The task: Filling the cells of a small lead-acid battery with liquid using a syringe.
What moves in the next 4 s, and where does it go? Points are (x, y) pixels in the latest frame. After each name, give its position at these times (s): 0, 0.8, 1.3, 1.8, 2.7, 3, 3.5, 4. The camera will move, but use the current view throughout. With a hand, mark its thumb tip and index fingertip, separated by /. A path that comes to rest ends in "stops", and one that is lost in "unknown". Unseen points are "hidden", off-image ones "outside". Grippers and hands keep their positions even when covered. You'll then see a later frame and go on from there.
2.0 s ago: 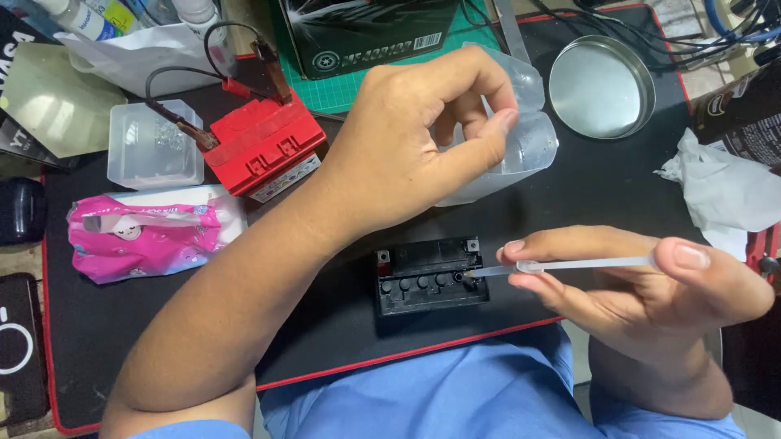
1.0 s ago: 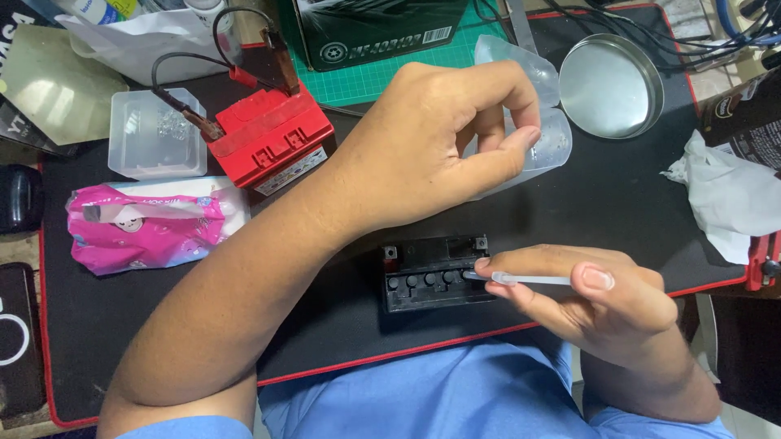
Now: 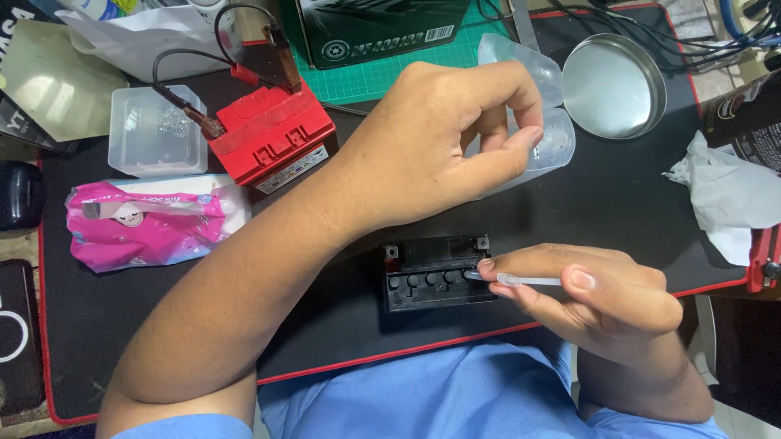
thin clear plastic syringe: (508, 279) (503, 278) (500, 279) (498, 279) (495, 280) (497, 279) (550, 274) (606, 84)
left hand: (528, 141)/(525, 145) (530, 141)/(522, 146) (528, 139)/(524, 144) (529, 141)/(524, 143) (532, 142)/(523, 143) (529, 143)/(524, 144) (530, 142)/(526, 143) (534, 61)/(537, 82)
right hand: (500, 292)/(561, 267) (498, 286)/(547, 273) (503, 286)/(536, 276) (504, 292)/(527, 284) (502, 294)/(508, 286) (504, 295)/(513, 285) (574, 280)/(588, 272) (653, 52)/(689, 5)

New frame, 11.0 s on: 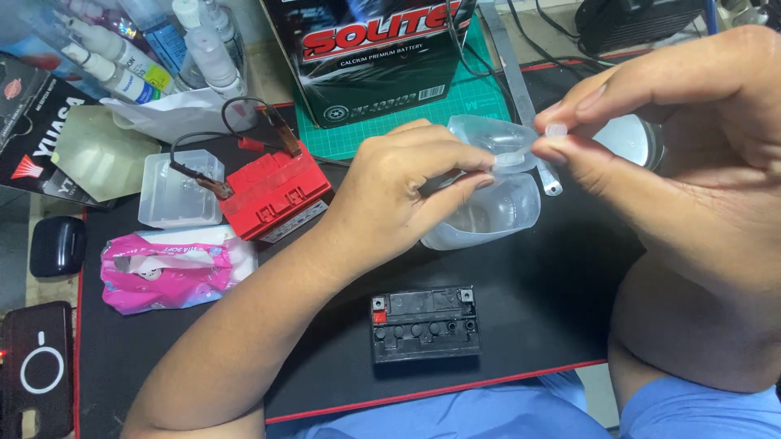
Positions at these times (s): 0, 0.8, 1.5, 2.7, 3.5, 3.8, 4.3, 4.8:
thin clear plastic syringe: (510, 160) (511, 163) (512, 160) (513, 161) (508, 160) (514, 155) (594, 202) (544, 331)
left hand: (489, 181)/(492, 171) (495, 187)/(496, 174) (493, 186)/(497, 173) (493, 184)/(493, 176) (491, 182)/(497, 168) (489, 180)/(498, 166) (517, 254)/(511, 234) (470, 257)/(458, 250)
right hand: (533, 142)/(598, 104) (546, 142)/(590, 103) (554, 119)/(628, 85) (566, 108)/(652, 90) (504, 142)/(549, 104) (496, 183)/(597, 43) (570, 207)/(579, 188) (520, 326)/(619, 316)

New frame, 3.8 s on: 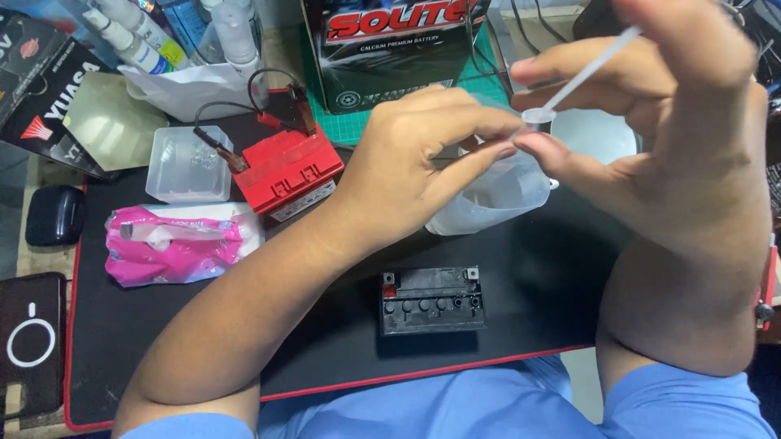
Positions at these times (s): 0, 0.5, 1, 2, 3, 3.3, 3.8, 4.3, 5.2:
thin clear plastic syringe: (538, 117) (607, 163) (553, 290) (512, 300) (487, 303) (486, 302) (482, 304) stops
left hand: (510, 144)/(518, 133) (541, 204)/(536, 184) (504, 197)/(490, 195) (510, 211)/(490, 210) (509, 211)/(491, 212) (510, 210)/(488, 213) stops
right hand: (516, 147)/outside (579, 177)/(587, 159) (525, 294)/(628, 263) (585, 286)/(541, 286) (484, 314)/(552, 306) (484, 309)/(538, 303) (482, 312)/(523, 303) (486, 311)/(509, 302) (487, 317)/(493, 309)

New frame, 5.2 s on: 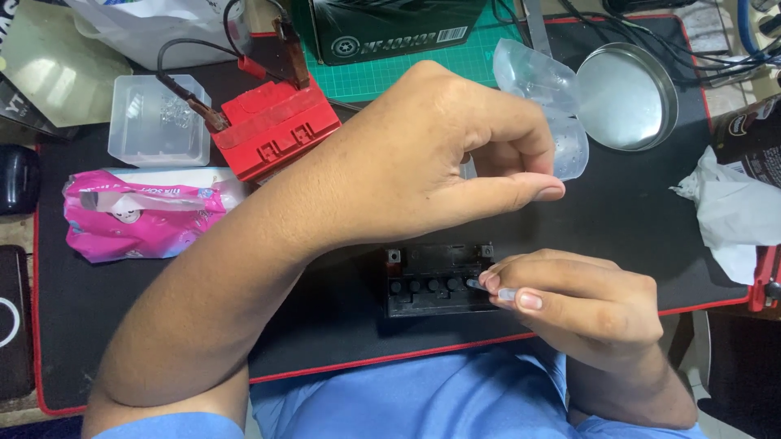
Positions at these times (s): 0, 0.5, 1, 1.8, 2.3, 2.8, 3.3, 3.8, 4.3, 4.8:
thin clear plastic syringe: (502, 293) (501, 293) (577, 284) (573, 103) (579, 104) (568, 102) (568, 96) (579, 96) stops
left hand: (562, 190)/(531, 196) (560, 188)/(531, 194) (559, 176)/(537, 179) (563, 130)/(563, 111) (561, 129)/(567, 100) (559, 120)/(566, 100) (556, 114)/(562, 98) (560, 120)/(571, 97) (559, 120)/(571, 96) (554, 121)/(565, 99)
right hand: (511, 307)/(522, 300) (510, 307)/(515, 300) (580, 294)/(637, 278) (577, 106)/(598, 90) (603, 94)/(610, 91) (585, 102)/(592, 101) (602, 94)/(593, 100) (616, 86)/(610, 89) (613, 80)/(611, 90) (633, 73)/(620, 85)

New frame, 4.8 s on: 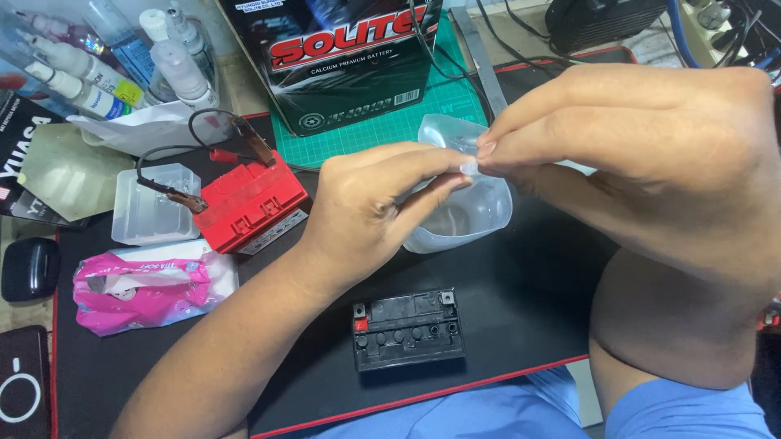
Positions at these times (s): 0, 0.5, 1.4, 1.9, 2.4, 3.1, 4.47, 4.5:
thin clear plastic syringe: (470, 167) (474, 167) (479, 167) (479, 167) (482, 168) (478, 169) (460, 152) (462, 154)
left hand: (465, 185)/(468, 167) (463, 185)/(467, 167) (465, 186)/(470, 166) (465, 187)/(470, 165) (464, 187)/(470, 165) (465, 186)/(471, 166) (442, 170)/(354, 145) (444, 172)/(354, 147)
right hand: (491, 155)/(483, 166) (502, 155)/(495, 159) (522, 151)/(522, 144) (518, 155)/(524, 144) (518, 157)/(529, 139) (494, 161)/(501, 122) (466, 179)/(511, 37) (467, 180)/(519, 36)

